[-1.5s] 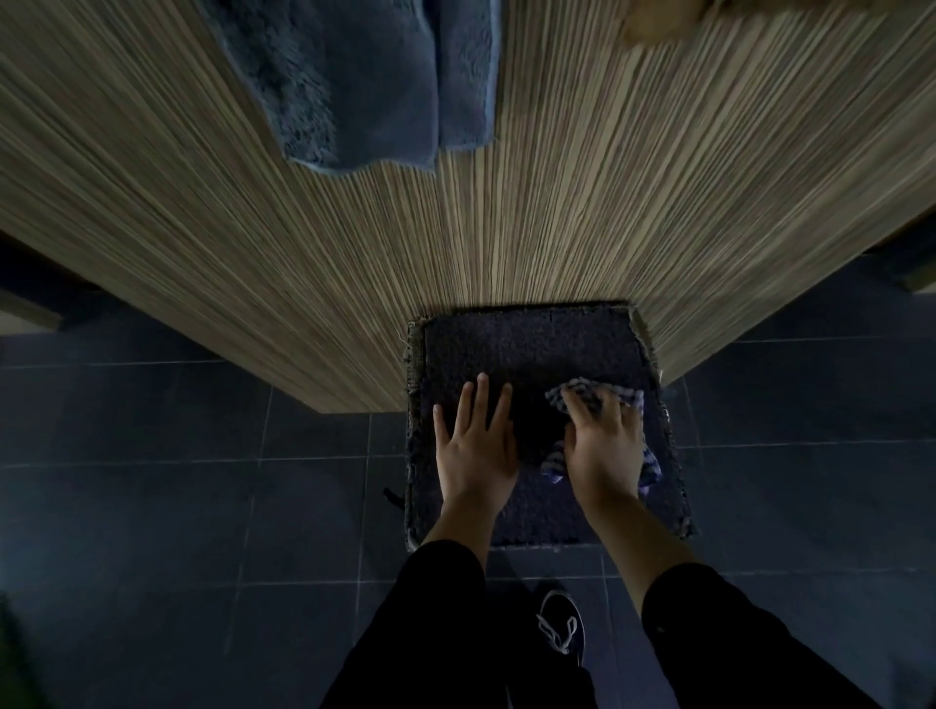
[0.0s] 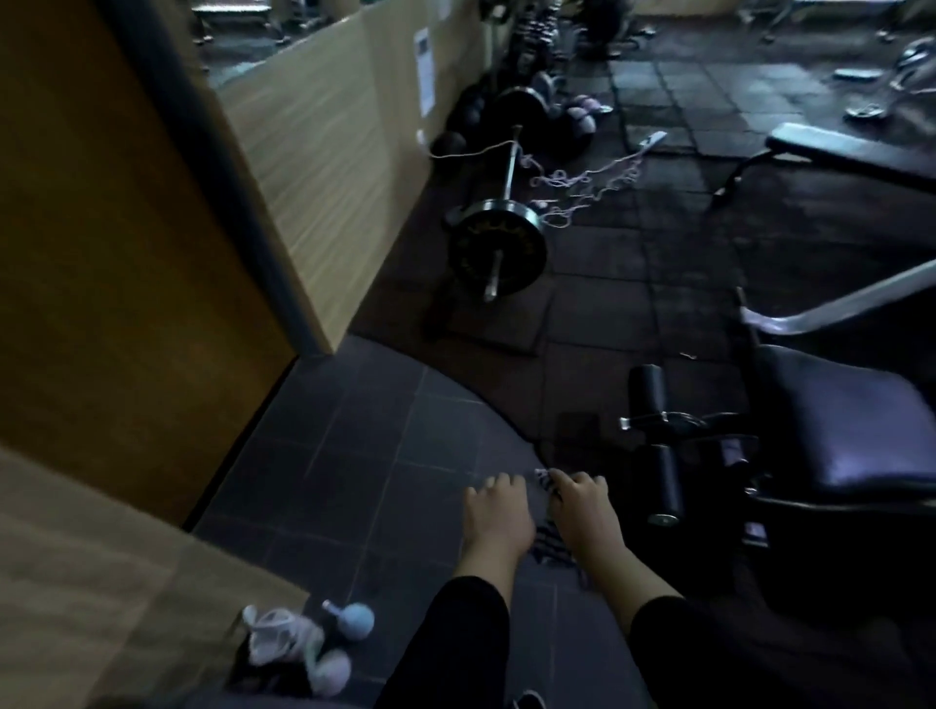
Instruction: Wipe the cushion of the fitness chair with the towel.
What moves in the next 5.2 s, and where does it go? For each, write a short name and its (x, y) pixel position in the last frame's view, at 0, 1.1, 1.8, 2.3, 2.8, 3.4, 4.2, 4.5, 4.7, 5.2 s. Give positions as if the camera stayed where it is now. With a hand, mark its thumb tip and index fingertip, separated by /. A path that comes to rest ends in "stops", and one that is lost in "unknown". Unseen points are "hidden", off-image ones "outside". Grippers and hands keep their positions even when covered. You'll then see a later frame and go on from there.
blue and white checkered towel: (556, 523) (615, 291) (713, 208) (810, 190) outside outside outside outside outside outside
left hand: (522, 501)/(515, 480) (598, 260)/(597, 258) (707, 176)/(706, 178) (812, 161)/(815, 164) outside outside outside outside outside outside
right hand: (561, 487)/(550, 468) (624, 269)/(626, 265) (729, 188)/(733, 188) (832, 172)/(838, 176) outside outside outside outside outside outside

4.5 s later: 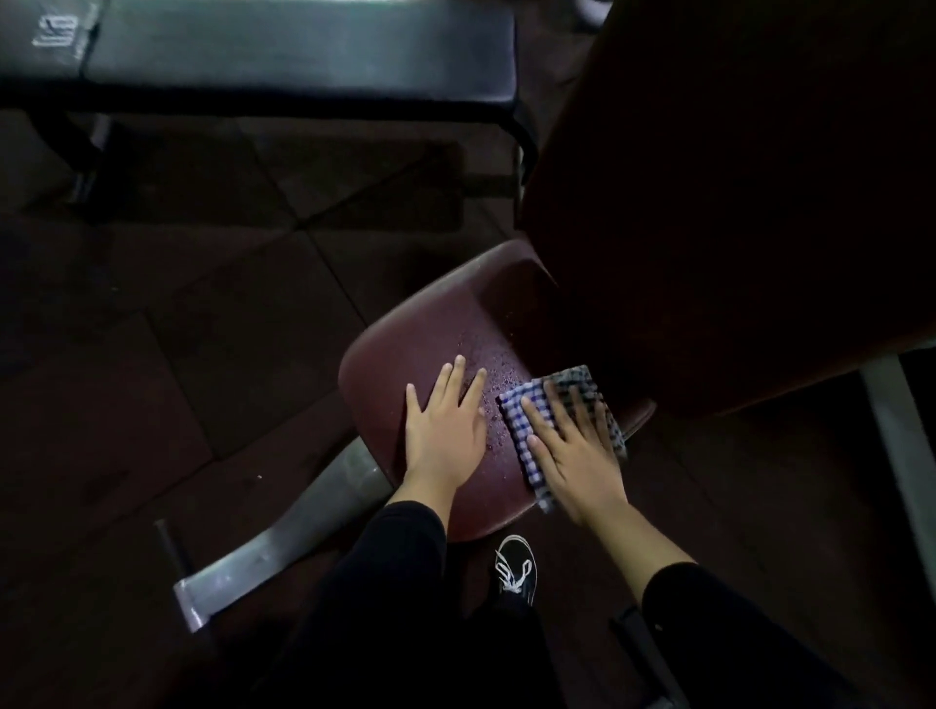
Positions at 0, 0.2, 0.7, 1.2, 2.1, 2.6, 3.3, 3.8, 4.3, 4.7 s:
blue and white checkered towel: (559, 430) (558, 429) (608, 396) (558, 378) (609, 406) (516, 370) (508, 284) (473, 311) (495, 341) (519, 294)
left hand: (479, 405)/(478, 363) (479, 412)/(478, 372) (475, 412)/(476, 371) (472, 412)/(473, 370) (471, 411)/(471, 371) (433, 362)/(412, 325) (421, 356)/(404, 320) stops
right hand: (534, 434)/(530, 398) (522, 439)/(525, 397) (580, 385)/(593, 352) (524, 383)/(527, 347) (579, 399)/(594, 361) (477, 379)/(475, 335) (480, 275)/(483, 251) (434, 308)/(433, 281) (456, 334)/(464, 297) (498, 285)/(502, 257)

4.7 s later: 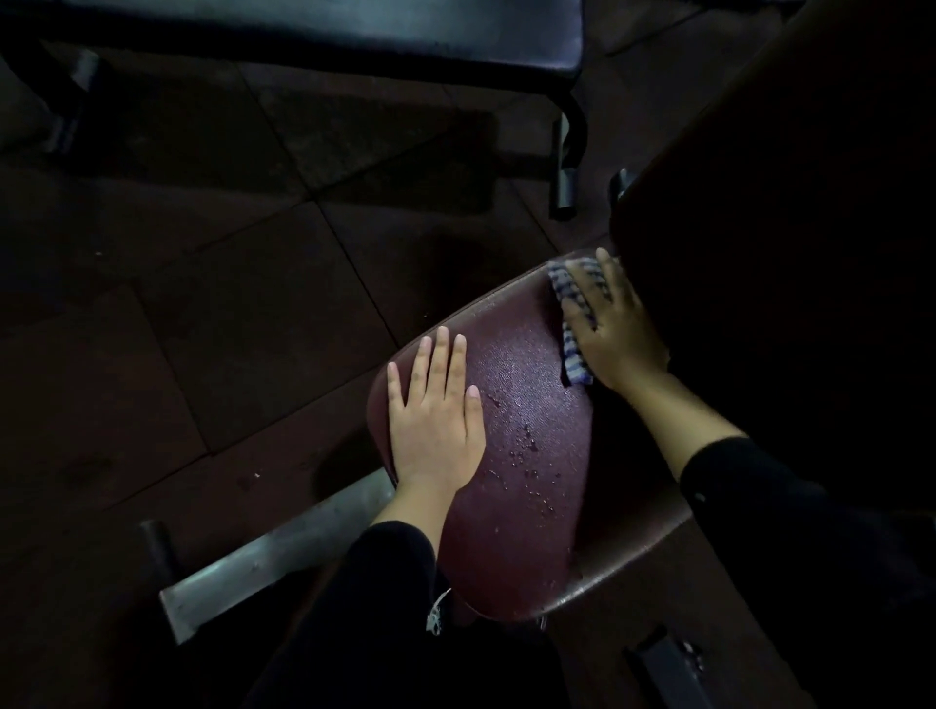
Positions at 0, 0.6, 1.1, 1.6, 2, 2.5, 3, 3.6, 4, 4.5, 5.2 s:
blue and white checkered towel: (591, 316) (605, 496) (531, 537) (548, 490) (604, 515) (578, 528) (523, 355) (503, 406) (434, 410) (448, 392) (451, 521)
left hand: (467, 388)/(450, 338) (468, 441)/(450, 386) (447, 436)/(451, 388) (447, 437)/(450, 387) (446, 438)/(451, 388) (442, 440)/(433, 389) (432, 458)/(383, 418) (436, 511)/(382, 473) (428, 516)/(379, 476) (396, 507)/(379, 462) (397, 416)/(401, 363)
right hand: (567, 303)/(573, 267) (557, 486)/(567, 432) (484, 547)/(477, 489) (497, 481)/(500, 426) (561, 514)/(554, 461) (541, 545)/(516, 496) (479, 358)/(469, 314) (466, 425)/(439, 389) (391, 435)/(375, 401) (396, 401)/(390, 365) (402, 507)/(421, 459)

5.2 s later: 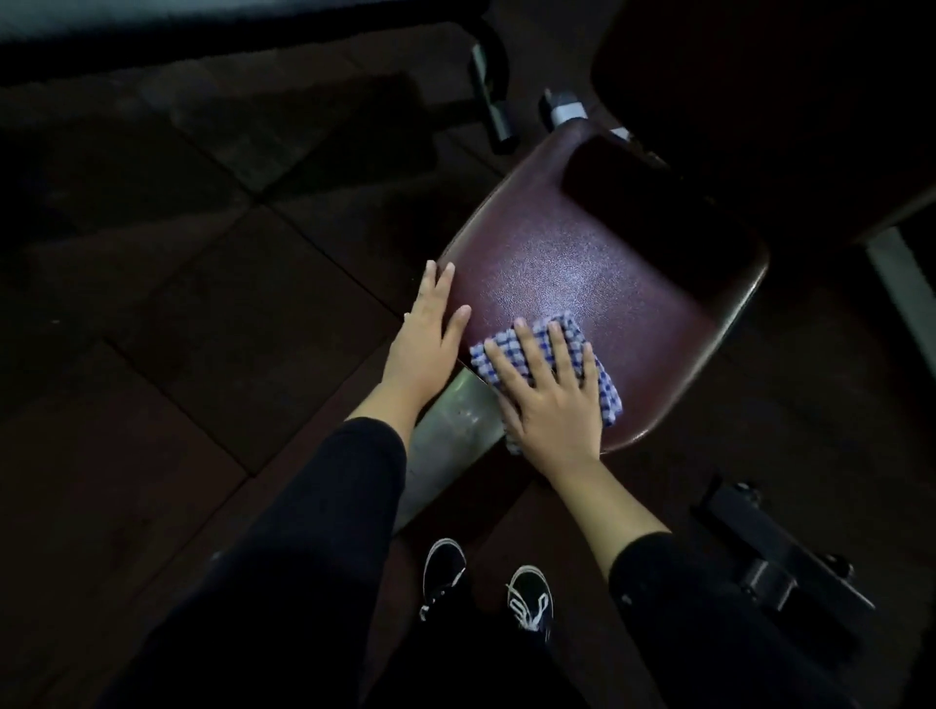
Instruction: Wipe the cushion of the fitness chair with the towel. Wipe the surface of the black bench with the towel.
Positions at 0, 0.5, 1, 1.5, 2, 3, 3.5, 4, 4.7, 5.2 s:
blue and white checkered towel: (546, 380) (562, 379) (580, 376) (542, 415) outside outside outside outside outside outside
left hand: (465, 305)/(450, 261) (469, 306)/(454, 265) (474, 326)/(451, 284) (457, 410)/(440, 379) outside unknown
right hand: (497, 385)/(498, 340) (515, 370)/(525, 324) (528, 362)/(539, 315) (531, 384)/(529, 359) outside/(308, 662) outside outside outside outside outside

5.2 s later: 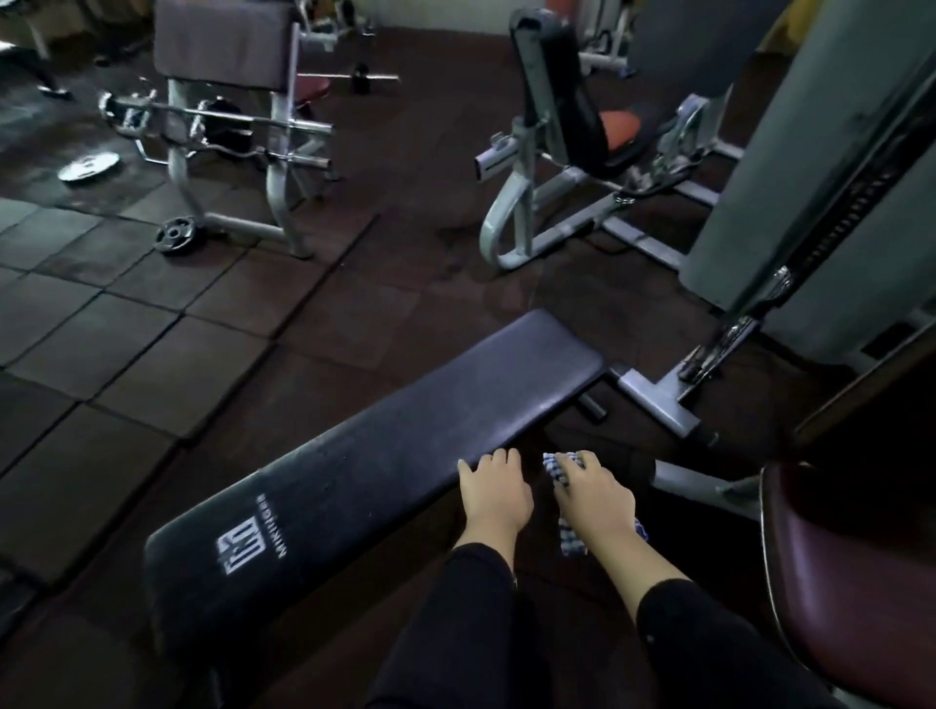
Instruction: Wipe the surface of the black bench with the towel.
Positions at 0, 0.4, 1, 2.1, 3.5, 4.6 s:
blue and white checkered towel: (579, 506) (616, 390) (615, 345) (581, 353) (576, 367) (555, 331)
left hand: (520, 479)/(512, 456) (563, 366)/(556, 351) (573, 333)/(562, 320) (542, 349)/(539, 333) (511, 346)/(511, 333) (505, 342)/(495, 328)
right hand: (558, 478)/(558, 454) (598, 368)/(600, 356) (599, 332)/(596, 323) (561, 345)/(558, 333) (559, 368)/(548, 361) (546, 326)/(539, 317)

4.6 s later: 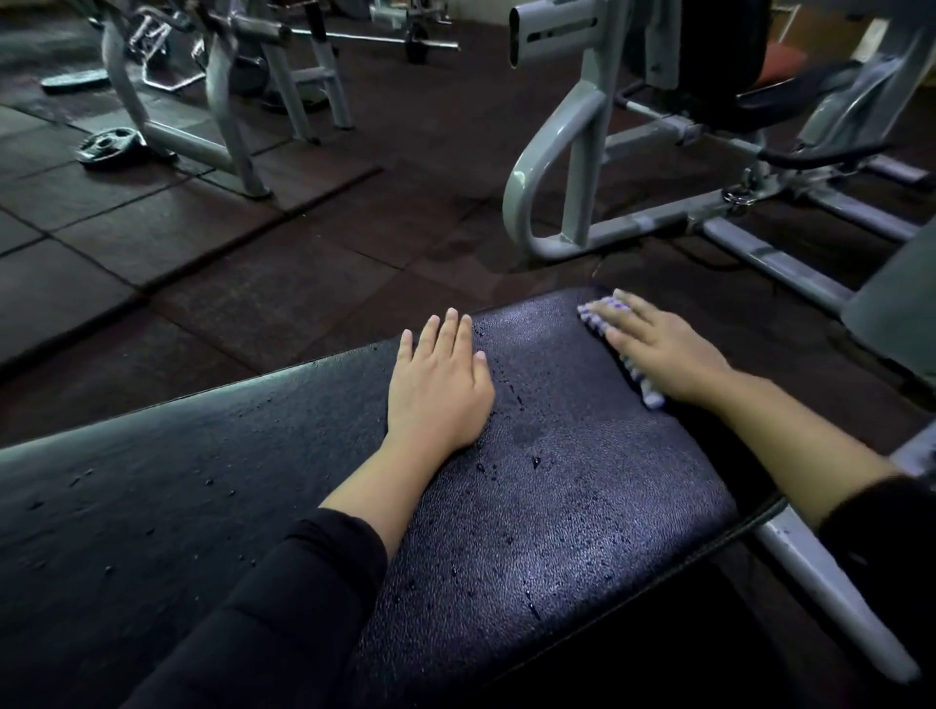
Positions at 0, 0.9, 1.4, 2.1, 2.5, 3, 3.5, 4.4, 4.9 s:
blue and white checkered towel: (626, 348) (560, 321) (601, 418) (506, 544) (545, 486) (555, 507) (529, 564) (413, 363) (370, 402)
left hand: (477, 349)/(461, 307) (475, 350)/(459, 308) (481, 366)/(466, 323) (372, 464)/(397, 413) (362, 457)/(370, 400) (360, 459)/(370, 402) (336, 450)/(332, 398) (275, 430)/(271, 376) (273, 428)/(258, 377)
right hand: (603, 330)/(586, 304) (508, 317)/(494, 292) (543, 419)/(513, 365) (423, 573)/(398, 515) (476, 507)/(446, 437) (498, 530)/(455, 462) (481, 616)/(427, 575) (346, 365)/(329, 339) (291, 421)/(276, 385)

